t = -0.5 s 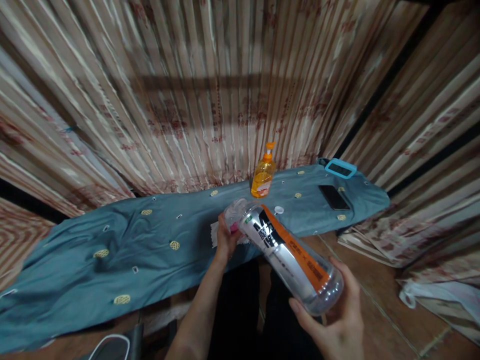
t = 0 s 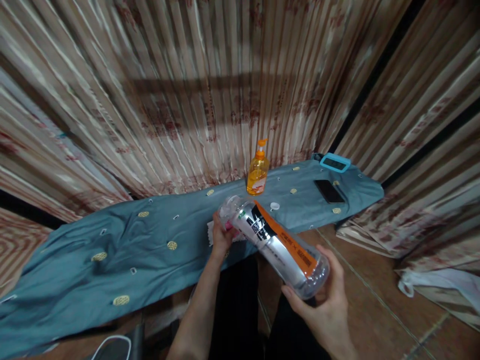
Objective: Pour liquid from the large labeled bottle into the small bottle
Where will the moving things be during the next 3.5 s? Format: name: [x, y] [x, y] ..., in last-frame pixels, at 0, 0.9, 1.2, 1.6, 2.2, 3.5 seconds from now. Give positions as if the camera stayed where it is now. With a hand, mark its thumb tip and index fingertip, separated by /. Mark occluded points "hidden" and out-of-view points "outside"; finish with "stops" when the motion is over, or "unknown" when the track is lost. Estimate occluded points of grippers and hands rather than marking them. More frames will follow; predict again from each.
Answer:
large clear bottle with orange and silver label: [281, 249] [276, 244] [280, 245] [283, 244] [287, 241] [296, 239]
right hand: [282, 280]/[316, 247] [281, 281]/[311, 247] [283, 280]/[311, 245] [287, 276]/[312, 242] [292, 271]/[315, 239] [309, 259]/[320, 239]

